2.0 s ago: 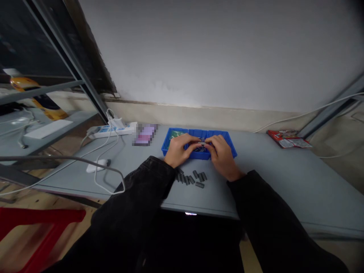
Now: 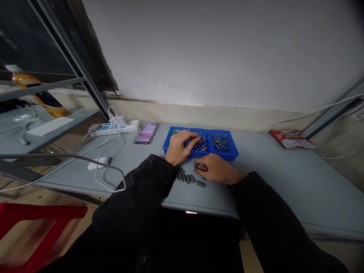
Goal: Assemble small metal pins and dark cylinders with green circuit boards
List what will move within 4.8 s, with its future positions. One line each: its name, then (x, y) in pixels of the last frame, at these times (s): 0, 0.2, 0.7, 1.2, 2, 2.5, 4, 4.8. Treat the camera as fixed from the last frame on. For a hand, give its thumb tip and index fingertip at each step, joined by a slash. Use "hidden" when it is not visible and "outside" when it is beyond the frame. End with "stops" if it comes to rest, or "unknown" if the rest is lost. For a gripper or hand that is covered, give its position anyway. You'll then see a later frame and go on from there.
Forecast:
dark cylinder: (198, 167) (199, 166) (202, 160) (206, 145) (204, 143) (204, 142) (195, 147) (199, 136)
left hand: (200, 140)/(199, 139) (200, 140)/(200, 139) (199, 139)/(199, 139) (206, 150)/(205, 143) (199, 141)/(199, 140) (152, 135)/(139, 121) (179, 151)/(183, 137) (196, 142)/(201, 136)
right hand: (197, 171)/(200, 172) (198, 168)/(200, 172) (199, 160)/(199, 162) (208, 147)/(204, 146) (208, 144)/(206, 143) (207, 146)/(206, 145) (202, 152)/(198, 150) (203, 141)/(200, 140)

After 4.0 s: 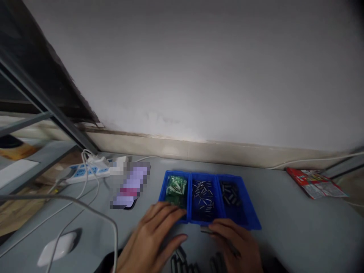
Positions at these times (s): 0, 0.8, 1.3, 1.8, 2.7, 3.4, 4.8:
dark cylinder: (207, 231) (214, 216) (215, 221) (212, 223) (209, 224) (237, 191) hidden
left hand: (183, 236)/(189, 211) (208, 222)/(215, 216) (210, 228)/(215, 222) (208, 229)/(212, 224) (209, 231)/(210, 223) (203, 219)/(207, 215) (200, 217)/(205, 211)
right hand: (216, 235)/(211, 229) (217, 215)/(213, 214) (217, 220)/(212, 218) (215, 221)/(210, 219) (216, 226)/(211, 223) (241, 189)/(237, 185) outside

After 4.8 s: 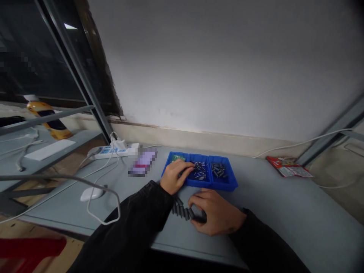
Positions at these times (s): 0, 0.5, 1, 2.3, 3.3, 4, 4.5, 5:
dark cylinder: (198, 218) (200, 219) (204, 219) (195, 172) (198, 173) stops
left hand: (192, 170)/(195, 167) (191, 170)/(196, 167) (191, 170)/(195, 167) (195, 175)/(196, 169) stops
right hand: (195, 221)/(190, 211) (196, 220)/(194, 217) (200, 227)/(194, 215) (201, 175)/(197, 170) (201, 173)/(197, 172) stops

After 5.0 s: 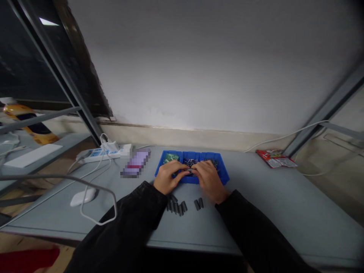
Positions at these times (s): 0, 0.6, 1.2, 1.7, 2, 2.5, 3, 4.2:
dark cylinder: (197, 205) (197, 205) (197, 205) (197, 205) (197, 205) (197, 205) (197, 205) (196, 167)
left hand: (188, 173)/(190, 169) (188, 172)/(189, 168) (187, 172)/(189, 168) (188, 172)/(189, 169) (187, 172)/(189, 168) (188, 173)/(190, 169) (187, 171)/(189, 168) (195, 177)/(197, 167)

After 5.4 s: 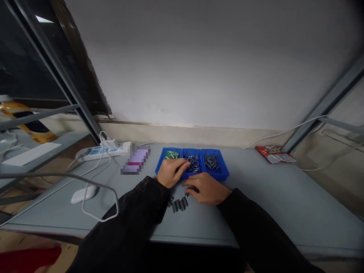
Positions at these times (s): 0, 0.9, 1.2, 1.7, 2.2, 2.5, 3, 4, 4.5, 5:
dark cylinder: (187, 193) (195, 165) (194, 166) (195, 166) (195, 167) (195, 168) (195, 167) (195, 168) (214, 157) hidden
left hand: (189, 164)/(189, 168) (192, 169)/(192, 164) (192, 168)/(193, 164) (193, 168)/(194, 165) (192, 168)/(194, 166) (194, 170)/(194, 166) (193, 170)/(194, 166) (193, 170)/(194, 166) (160, 156)/(153, 145) (132, 175)/(122, 162)
right hand: (186, 190)/(184, 191) (199, 166)/(195, 164) (199, 167)/(194, 164) (199, 167)/(195, 165) (197, 168)/(195, 168) (199, 167)/(195, 169) (197, 167)/(195, 168) (198, 166)/(196, 171) (215, 155)/(214, 153) (212, 155)/(213, 149)

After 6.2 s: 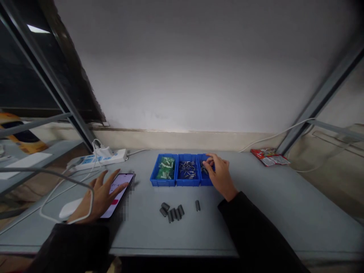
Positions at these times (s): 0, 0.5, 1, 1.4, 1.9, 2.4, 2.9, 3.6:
dark cylinder: (198, 206) (198, 206) (198, 206) (198, 206) (198, 206) (195, 205) (193, 205) (191, 177)
smartphone with lit screen: (120, 188) (113, 197) stops
right hand: (204, 162)/(205, 157) (204, 162)/(205, 157) (205, 162)/(204, 157) (205, 162)/(204, 157) (205, 161)/(204, 157) (183, 196)/(184, 196) (185, 207)/(186, 199) (189, 182)/(185, 174)

